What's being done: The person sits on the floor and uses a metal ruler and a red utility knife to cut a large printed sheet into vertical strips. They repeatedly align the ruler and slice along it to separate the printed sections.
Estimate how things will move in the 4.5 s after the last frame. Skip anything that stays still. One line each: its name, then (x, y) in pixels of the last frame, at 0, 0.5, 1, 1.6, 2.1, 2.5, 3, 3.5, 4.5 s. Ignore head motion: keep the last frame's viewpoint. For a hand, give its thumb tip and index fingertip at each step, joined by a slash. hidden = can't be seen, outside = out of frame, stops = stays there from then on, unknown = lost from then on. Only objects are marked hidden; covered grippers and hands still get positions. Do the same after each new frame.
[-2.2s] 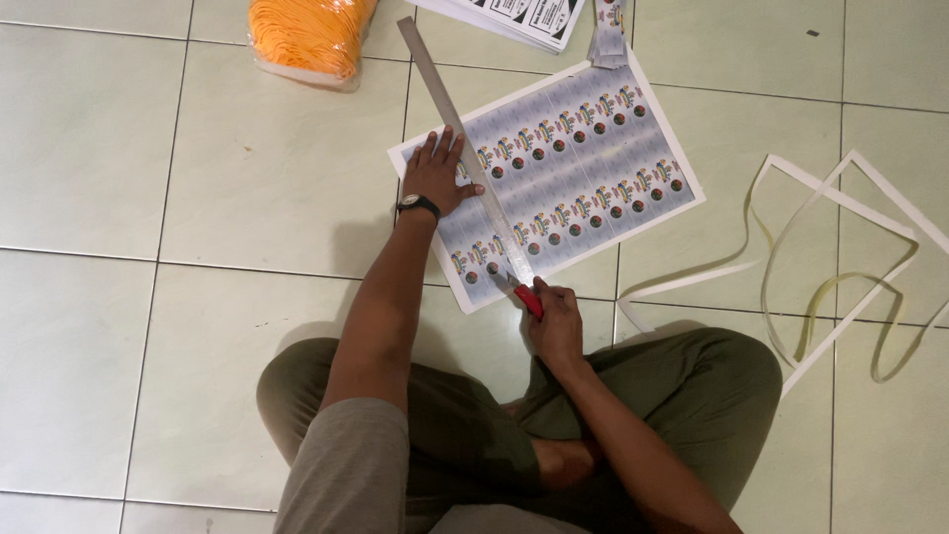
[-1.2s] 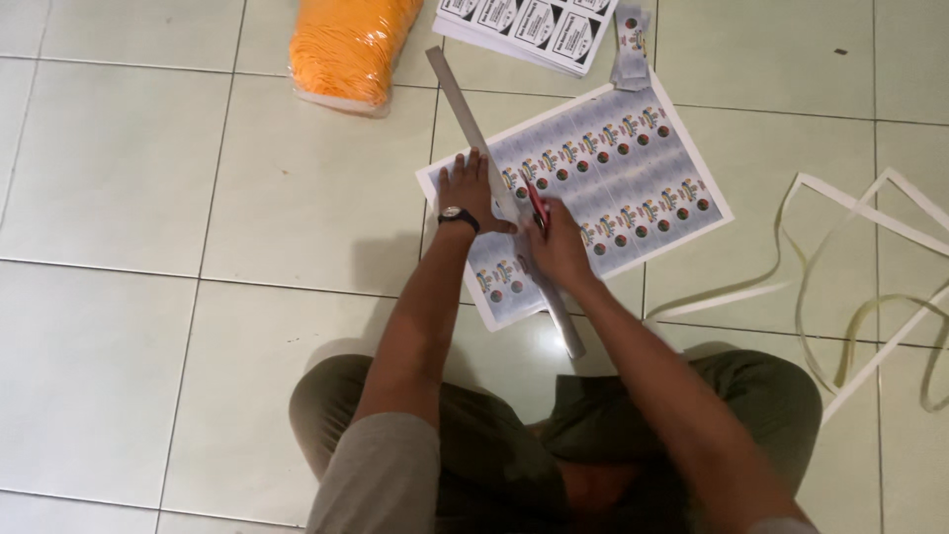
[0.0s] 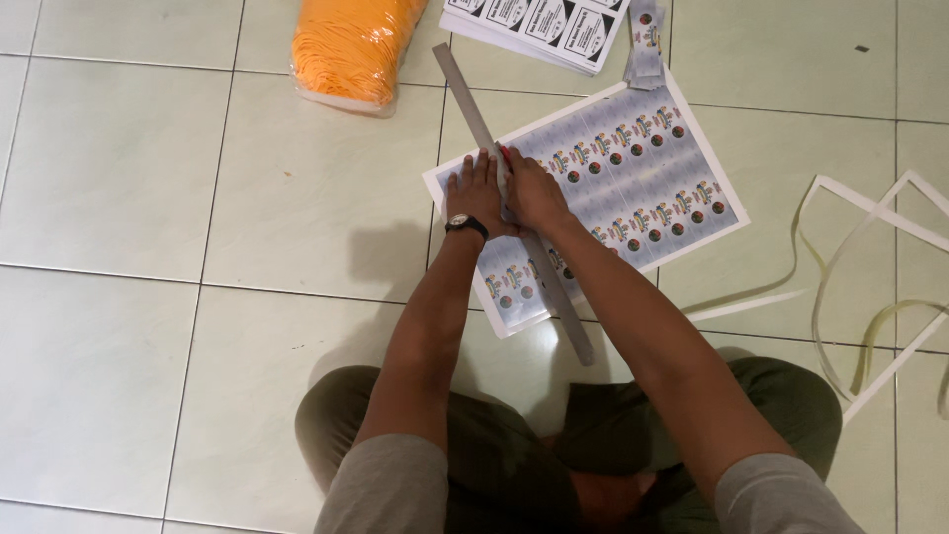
red utility knife: (507, 160) (516, 180) (539, 233) (541, 234) (569, 296) (578, 317) (590, 319) (575, 304) (557, 323)
left hand: (519, 235)/(494, 158) (511, 234)/(492, 157) (521, 235)/(492, 163) (528, 256)/(502, 197) (530, 255)/(503, 211) (531, 256)/(504, 213) (528, 250)/(503, 200) (491, 270)/(451, 204) (513, 241)/(474, 183)
right hand: (507, 172)/(511, 149) (514, 196)/(517, 176) (546, 255)/(545, 229) (548, 261)/(548, 232) (573, 320)/(573, 293) (587, 341)/(584, 311) (587, 343)/(601, 327) (577, 335)/(586, 323) (568, 345)/(573, 327)

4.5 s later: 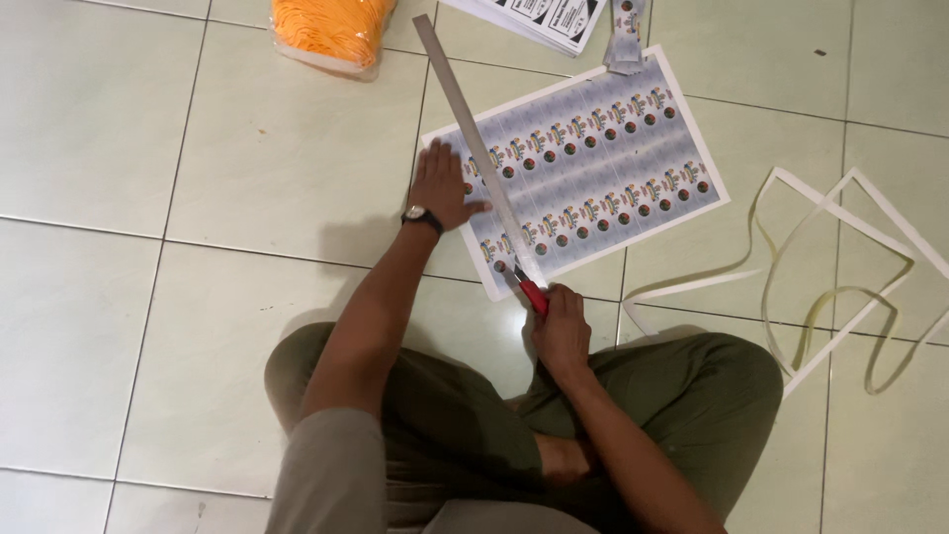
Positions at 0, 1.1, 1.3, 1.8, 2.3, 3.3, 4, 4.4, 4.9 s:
red utility knife: (531, 294) (531, 299) (531, 299) (530, 298) (531, 299) (549, 281) (496, 135) (493, 137) (496, 150)
left hand: (493, 213)/(457, 153) (498, 190)/(469, 131) (498, 190)/(469, 131) (498, 190)/(468, 131) (498, 190)/(469, 130) (500, 206)/(471, 129) (497, 201)/(472, 127) stops
right hand: (540, 316)/(546, 298) (540, 314)/(545, 283) (540, 315)/(546, 284) (540, 313)/(544, 287) (540, 315)/(545, 284) (536, 290)/(549, 274) (490, 146)/(498, 127) (486, 147)/(494, 130) (494, 170)/(500, 143)

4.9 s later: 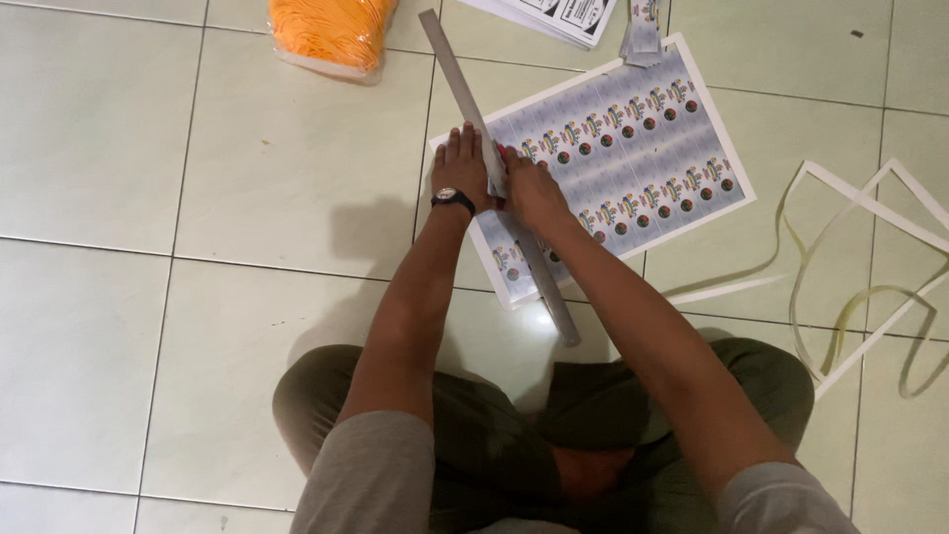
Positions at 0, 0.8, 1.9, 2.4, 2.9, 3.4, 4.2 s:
red utility knife: (504, 157) (524, 201) (562, 301) (565, 300) (552, 291) (535, 305) (533, 309)
left hand: (499, 207)/(478, 132) (514, 225)/(490, 157) (514, 224)/(488, 160) (514, 225)/(488, 159) (488, 237)/(452, 172) (500, 230)/(466, 166) (503, 205)/(473, 150)
right hand: (502, 179)/(508, 149) (534, 226)/(529, 195) (571, 328)/(573, 299) (552, 321)/(577, 309) (553, 317)/(564, 303) (543, 328)/(547, 313) (539, 324)/(543, 299)

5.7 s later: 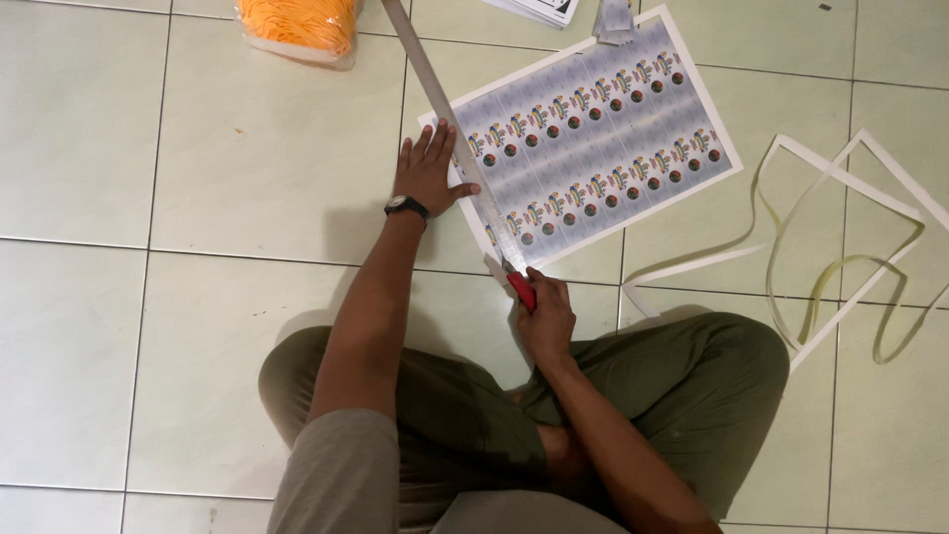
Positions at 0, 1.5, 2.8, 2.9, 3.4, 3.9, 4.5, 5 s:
red utility knife: (519, 286) (523, 287) (530, 278) (534, 260) (480, 121) (471, 122) (488, 163) (502, 194)
right hand: (522, 304)/(526, 281) (524, 301)/(528, 278) (518, 284)/(533, 273) (514, 266)/(531, 258) (477, 135)/(484, 115) (468, 134)/(471, 113) (495, 188)/(488, 155) (516, 221)/(511, 192)

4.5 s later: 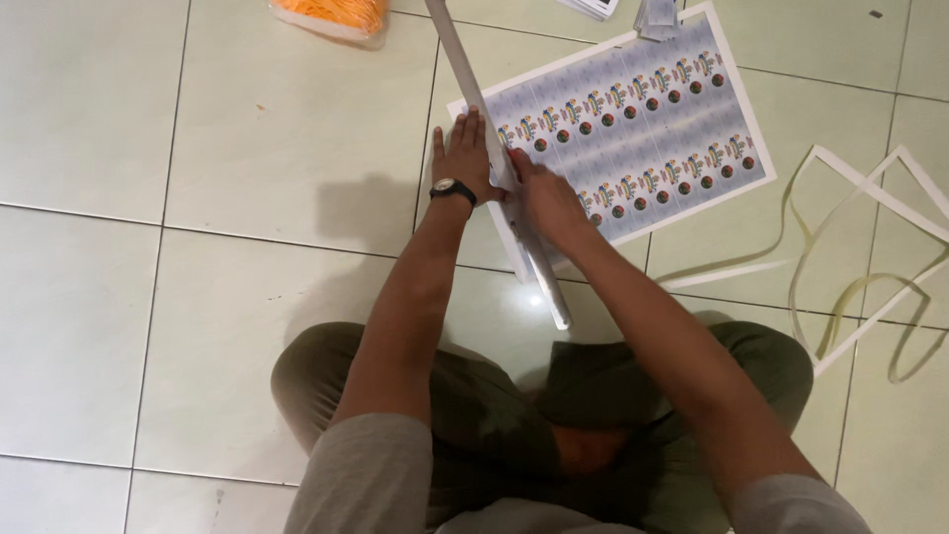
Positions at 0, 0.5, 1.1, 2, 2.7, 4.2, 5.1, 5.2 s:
long metal ruler: (495, 154) (496, 152) (494, 150) (495, 146) (497, 146) (476, 154) stops
red utility knife: (516, 160) (527, 194) (547, 247) (562, 285) (564, 267) (525, 303) stops
left hand: (507, 200)/(481, 119) (510, 205)/(494, 158) (517, 218)/(490, 154) (518, 214)/(491, 148) (504, 211)/(475, 155) (495, 188)/(470, 142) stops
right hand: (522, 188)/(516, 152) (540, 222)/(537, 192) (553, 275)/(556, 246) (569, 311)/(575, 286) (564, 299)/(572, 282) (532, 322)/(536, 301) (533, 321)/(535, 299) (531, 321)/(539, 286)

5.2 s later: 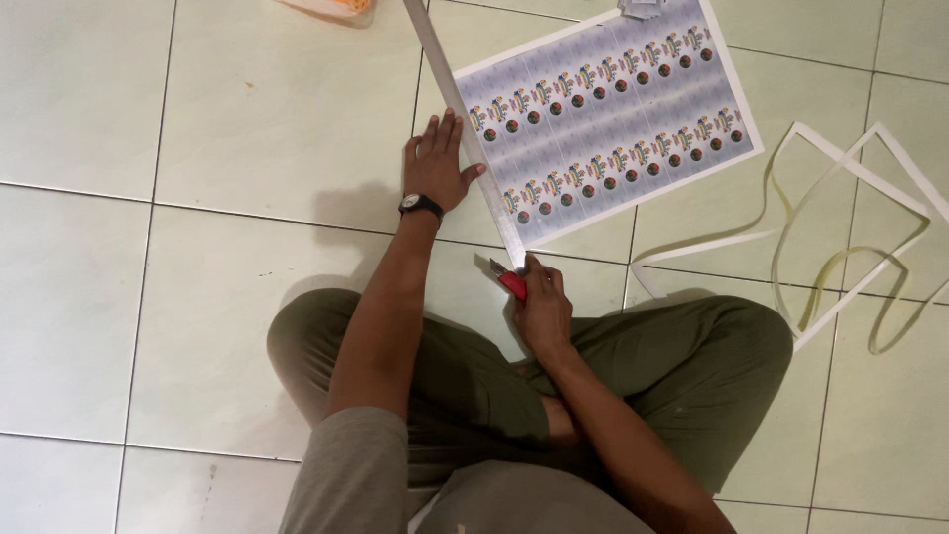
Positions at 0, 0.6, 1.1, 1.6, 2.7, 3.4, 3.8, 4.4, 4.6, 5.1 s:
red utility knife: (510, 282) (515, 278) (512, 276) (510, 278) (511, 276) (513, 277) (515, 274) (493, 113) (482, 96) (473, 98)
left hand: (485, 165)/(458, 120) (485, 166)/(459, 120) (485, 164)/(459, 121) (485, 163)/(460, 120) (484, 164)/(461, 119) (495, 193)/(461, 118) (491, 199)/(461, 118) (485, 196)/(461, 113) (493, 198)/(463, 114) (496, 199)/(463, 115)
right hand: (520, 295)/(527, 260) (521, 293)/(528, 250) (522, 293)/(529, 252) (521, 294)/(528, 252) (521, 293)/(528, 251) (519, 291)/(527, 251) (519, 290)/(527, 251) (484, 129)/(495, 107) (472, 114)/(482, 96) (471, 118)/(477, 94)

